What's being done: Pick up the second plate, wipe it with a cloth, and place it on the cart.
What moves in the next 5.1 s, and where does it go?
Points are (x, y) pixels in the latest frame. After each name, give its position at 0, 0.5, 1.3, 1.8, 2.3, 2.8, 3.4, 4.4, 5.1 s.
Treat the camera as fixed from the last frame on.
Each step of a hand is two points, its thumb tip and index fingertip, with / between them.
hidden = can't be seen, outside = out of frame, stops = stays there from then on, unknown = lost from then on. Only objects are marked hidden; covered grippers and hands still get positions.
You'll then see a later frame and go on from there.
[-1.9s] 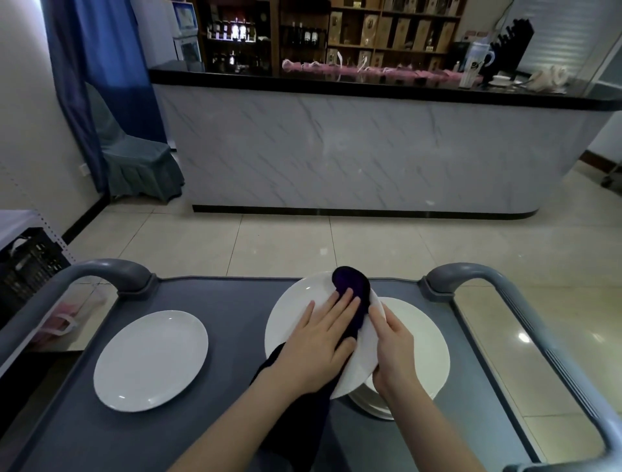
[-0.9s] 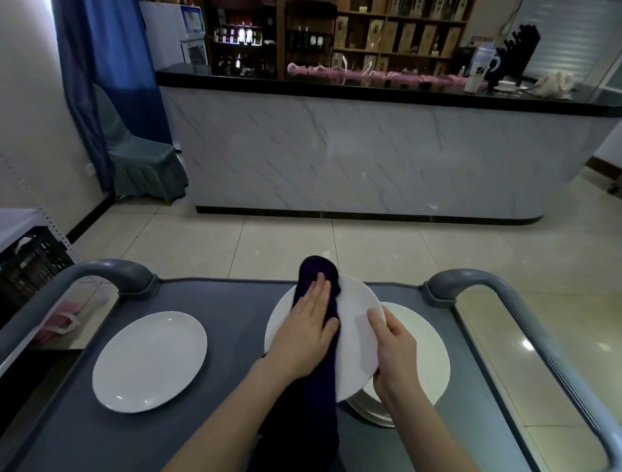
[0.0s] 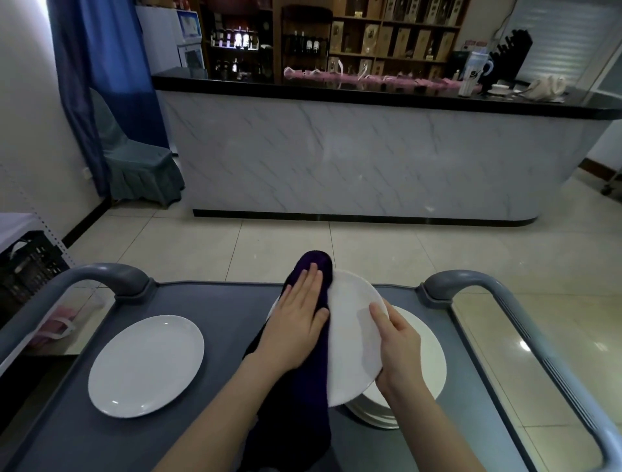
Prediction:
round white plate: (328, 338) (327, 326) (326, 361) (319, 333) (322, 359) (309, 355) (311, 348) (318, 381) (313, 380)
dark purple cloth: (296, 370) (319, 375) (278, 385) (283, 384) (276, 384) (269, 389) (270, 392) (264, 400) (265, 401)
left hand: (324, 307)/(319, 269) (352, 345)/(359, 305) (310, 312)/(300, 301) (272, 299)/(271, 299) (298, 309)/(287, 307) (275, 308)/(269, 308) (264, 309)/(262, 307) (292, 324)/(286, 321) (288, 324)/(283, 320)
right hand: (370, 305)/(363, 297) (370, 301)/(361, 294) (330, 310)/(328, 321) (354, 288)/(350, 304) (318, 303)/(316, 316) (322, 299)/(321, 296) (342, 290)/(331, 301) (298, 313)/(306, 331) (304, 313)/(305, 329)

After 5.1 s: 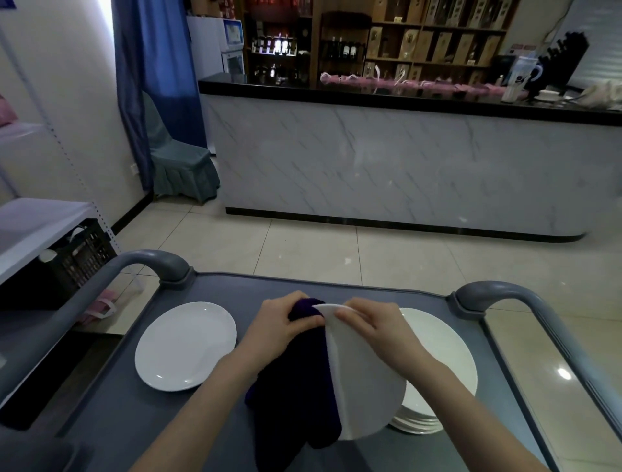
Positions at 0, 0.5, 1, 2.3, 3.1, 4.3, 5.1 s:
round white plate: (343, 372) (328, 344) (334, 352) (334, 358) (336, 354) (326, 325) (323, 309)
dark purple cloth: (296, 387) (292, 387) (290, 381) (287, 376) (289, 373) (296, 382) (302, 382)
left hand: (320, 317)/(316, 313) (281, 304)/(280, 307) (293, 303)/(291, 302) (305, 306)/(300, 303) (307, 301)/(303, 298) (279, 302)/(278, 302) (273, 297)/(272, 299)
right hand: (338, 307)/(338, 323) (362, 300)/(353, 308) (351, 289)/(352, 311) (328, 297)/(327, 311) (336, 292)/(333, 306) (367, 286)/(357, 304) (367, 280)/(360, 301)

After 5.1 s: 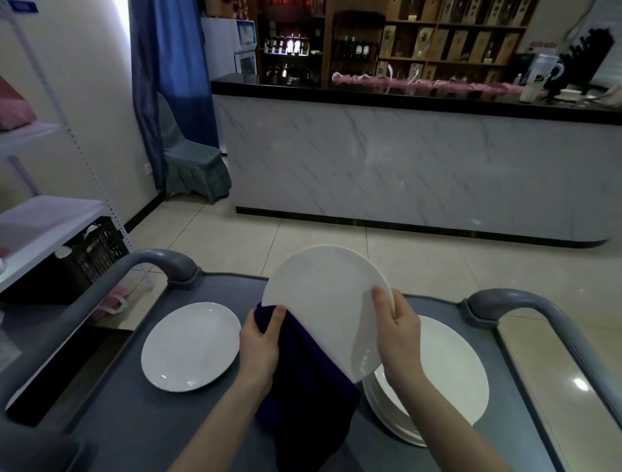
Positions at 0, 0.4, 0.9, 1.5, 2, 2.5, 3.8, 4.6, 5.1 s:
round white plate: (328, 315) (345, 355) (330, 317) (328, 304) (336, 342) (323, 291) (307, 297) (331, 310) (340, 310)
dark purple cloth: (306, 389) (287, 379) (302, 379) (302, 381) (277, 375) (307, 378) (287, 379) (276, 385) (306, 324)
left hand: (279, 302)/(278, 303) (308, 305)/(302, 307) (283, 292)/(279, 290) (279, 295)/(277, 292) (294, 298)/(290, 292) (283, 298)/(280, 299) (255, 295)/(263, 308) (244, 284)/(244, 293) (337, 326)/(345, 291)
right hand: (375, 287)/(367, 309) (341, 298)/(352, 317) (374, 283)/(367, 301) (380, 284)/(363, 298) (338, 284)/(349, 302) (372, 271)/(359, 288) (338, 359)/(331, 309) (346, 324)/(347, 333) (361, 302)/(349, 312)

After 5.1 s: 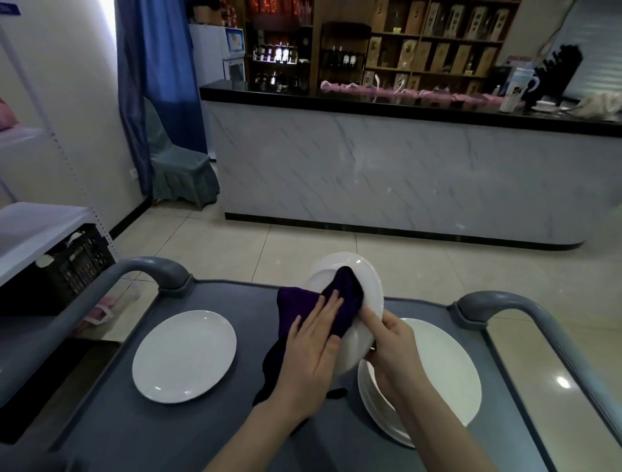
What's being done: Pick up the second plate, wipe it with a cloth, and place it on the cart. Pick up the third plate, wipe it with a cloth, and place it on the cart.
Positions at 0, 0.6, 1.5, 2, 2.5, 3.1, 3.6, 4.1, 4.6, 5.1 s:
round white plate: (338, 314) (344, 302) (341, 305) (349, 314) (348, 302) (267, 351) (198, 352) (179, 351) (187, 354) (186, 354)
dark purple cloth: (304, 329) (309, 325) (315, 323) (300, 356) (319, 401) (303, 403) stops
left hand: (335, 331)/(342, 296) (337, 335)/(339, 297) (349, 323)/(361, 291) (310, 307)/(314, 278) (305, 364)/(312, 349) (229, 361)/(209, 350) (151, 378)/(137, 356) (122, 362)/(133, 339) (132, 366)/(139, 346) (132, 362)/(130, 345)
right hand: (358, 306)/(347, 316) (370, 301)/(355, 301) (369, 303)/(352, 300) (368, 315)/(357, 315) (366, 304)/(358, 307) (294, 396)/(273, 377) (252, 341)/(257, 321) (225, 351)/(225, 340) (230, 353)/(230, 342) (229, 351)/(231, 343)

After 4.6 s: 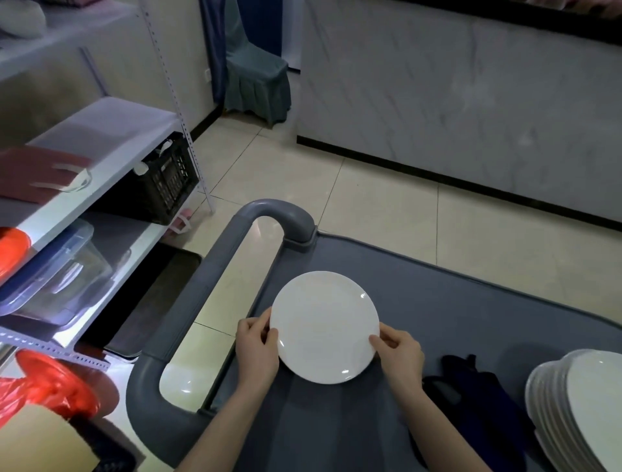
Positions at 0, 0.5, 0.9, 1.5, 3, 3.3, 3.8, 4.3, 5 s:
dark purple cloth: (476, 417) (476, 417) (476, 417) (476, 417) (468, 438) (483, 444) (525, 433) (568, 431) (588, 439)
round white plate: (603, 414) (603, 414) (603, 414) (585, 409) (521, 391) (517, 391) (513, 379) (503, 369) (525, 385)
left hand: (271, 328)/(274, 307) (272, 326)/(266, 304) (431, 336)/(443, 335) (596, 417)/(591, 395) (454, 397)/(436, 374) (461, 384)/(456, 388) (492, 338)/(497, 333) (538, 406)/(580, 392) outside
right hand: (375, 338)/(372, 324) (374, 336)/(373, 325) (516, 365)/(509, 357) outside outside outside outside outside/(610, 390) outside

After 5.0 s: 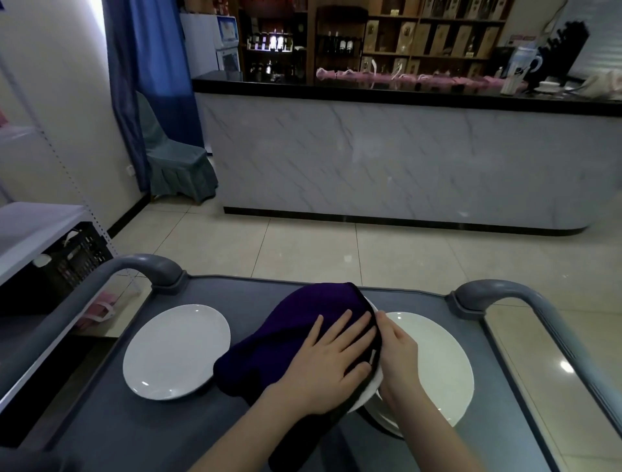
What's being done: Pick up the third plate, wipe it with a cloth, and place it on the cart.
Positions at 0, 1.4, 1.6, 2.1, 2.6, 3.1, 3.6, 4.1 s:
dark purple cloth: (299, 355) (302, 359) (308, 354) (300, 380) (295, 378) (292, 386) (289, 378) (302, 378)
round white plate: (332, 350) (348, 333) (337, 340) (346, 378) (345, 344) (347, 381) (342, 361) (339, 348)
left hand: (367, 358)/(376, 321) (353, 371)/(359, 331) (364, 350)/(370, 312) (327, 316)/(314, 318) (297, 312)/(291, 327) (329, 317)/(309, 324) (303, 310)/(293, 325) (292, 313)/(288, 324)
right hand: (376, 313)/(358, 321) (403, 303)/(393, 303) (389, 310)/(372, 326) (353, 321)/(346, 323) (383, 292)/(374, 299) (345, 311)/(340, 325) (358, 310)/(357, 296) (382, 302)/(390, 338)

